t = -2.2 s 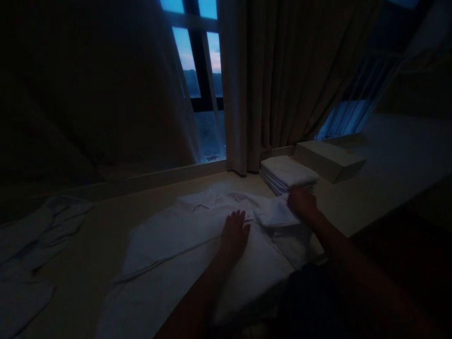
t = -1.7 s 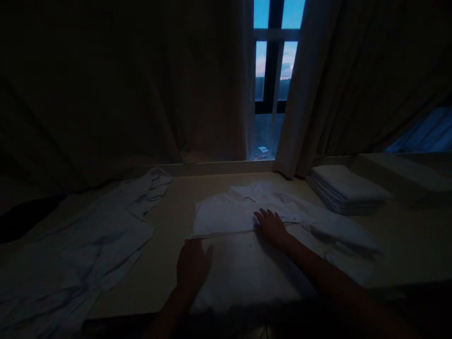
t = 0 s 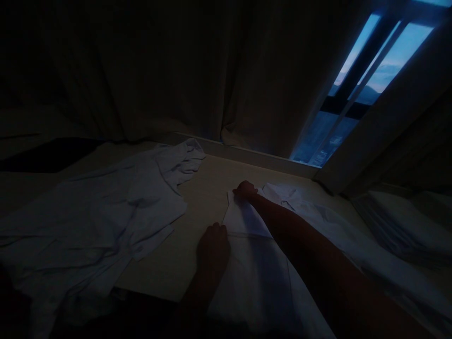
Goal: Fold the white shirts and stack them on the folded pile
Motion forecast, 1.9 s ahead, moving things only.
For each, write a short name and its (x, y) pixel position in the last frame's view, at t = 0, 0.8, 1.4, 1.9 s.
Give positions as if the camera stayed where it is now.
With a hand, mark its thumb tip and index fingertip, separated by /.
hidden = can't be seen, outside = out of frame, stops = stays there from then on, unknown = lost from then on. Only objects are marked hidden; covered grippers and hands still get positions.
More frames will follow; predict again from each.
white collared shirt: (275, 252) (288, 253) (311, 255) (312, 259)
left hand: (221, 236)/(224, 235) (255, 250)/(255, 230) (247, 253)/(250, 239) (264, 249)/(262, 231)

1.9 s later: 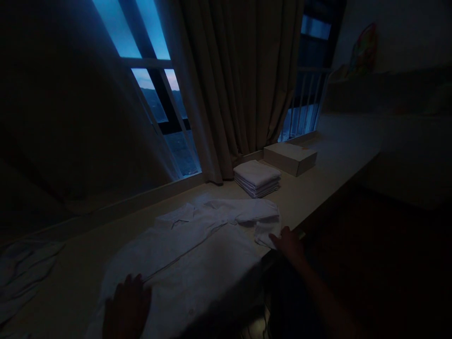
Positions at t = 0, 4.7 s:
white collared shirt: (194, 259) (191, 247)
left hand: (153, 291)/(151, 274) (225, 197)/(221, 201)
right hand: (272, 234)/(282, 233) (235, 226)/(234, 224)

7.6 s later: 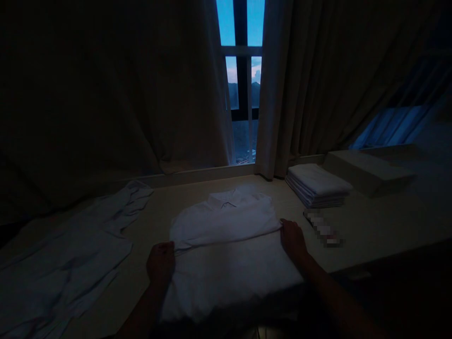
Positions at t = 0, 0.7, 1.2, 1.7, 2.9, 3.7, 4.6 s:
white collared shirt: (230, 250) (230, 252) (228, 249) (235, 244) (242, 229) (241, 239) (233, 246)
left hand: (173, 242)/(169, 246) (161, 249)/(160, 252) (179, 232)/(173, 236) (206, 212)/(201, 212) (275, 193)/(270, 194) (269, 219)/(267, 207) (204, 232)/(194, 221)
right hand: (284, 229)/(281, 222) (285, 228)/(285, 228) (287, 228)/(284, 226) (284, 227)/(284, 225) (286, 227)/(285, 224) (277, 230)/(281, 219) (260, 208)/(269, 198)

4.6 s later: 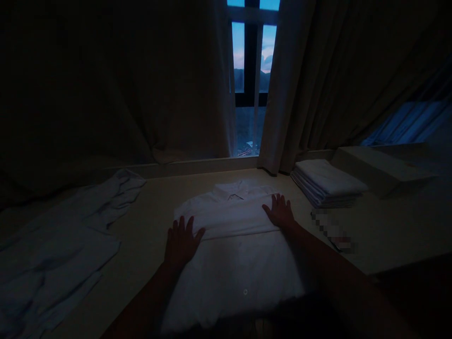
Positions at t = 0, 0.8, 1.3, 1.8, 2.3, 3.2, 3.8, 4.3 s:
left hand: (203, 231)/(191, 218) (203, 227)/(193, 215) (204, 221)/(194, 209) (206, 261)/(207, 239) (204, 263)/(204, 240) (201, 255)/(193, 234) (202, 242)/(195, 223) (204, 240)/(202, 226)
right hand: (264, 206)/(274, 195) (266, 216)/(270, 204) (264, 212)/(268, 200) (243, 254)/(242, 232) (280, 258)/(282, 236) (278, 235)/(286, 219) unknown

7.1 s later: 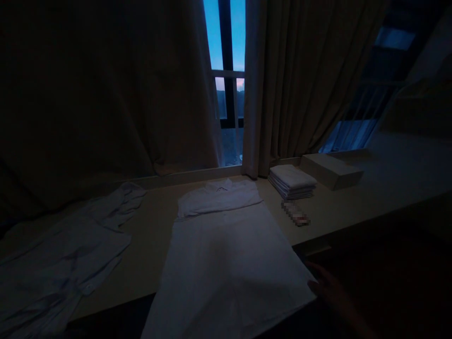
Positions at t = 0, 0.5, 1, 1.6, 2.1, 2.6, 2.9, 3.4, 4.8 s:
white collared shirt: (227, 250) (227, 265) (228, 262) (228, 258) (226, 257) (226, 256) (226, 256) (223, 247) (224, 236)
right hand: (310, 281)/(304, 267) (322, 297)/(315, 290) (285, 291)/(278, 275) (251, 271)/(246, 254) (222, 241)/(224, 228) (258, 228)/(260, 216) unknown

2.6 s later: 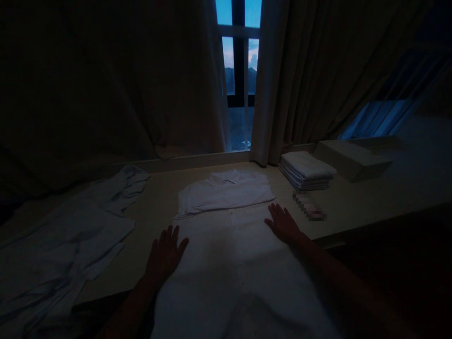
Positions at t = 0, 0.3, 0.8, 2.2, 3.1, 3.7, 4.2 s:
white collared shirt: (233, 247) (232, 246) (230, 237) (230, 225) (233, 225) (223, 230) (230, 226)
left hand: (185, 243)/(179, 229) (185, 242)/(180, 228) (208, 227)/(207, 214) (202, 225)/(200, 213) (213, 192)/(207, 186) (196, 198)/(190, 190) (219, 186)/(216, 179)

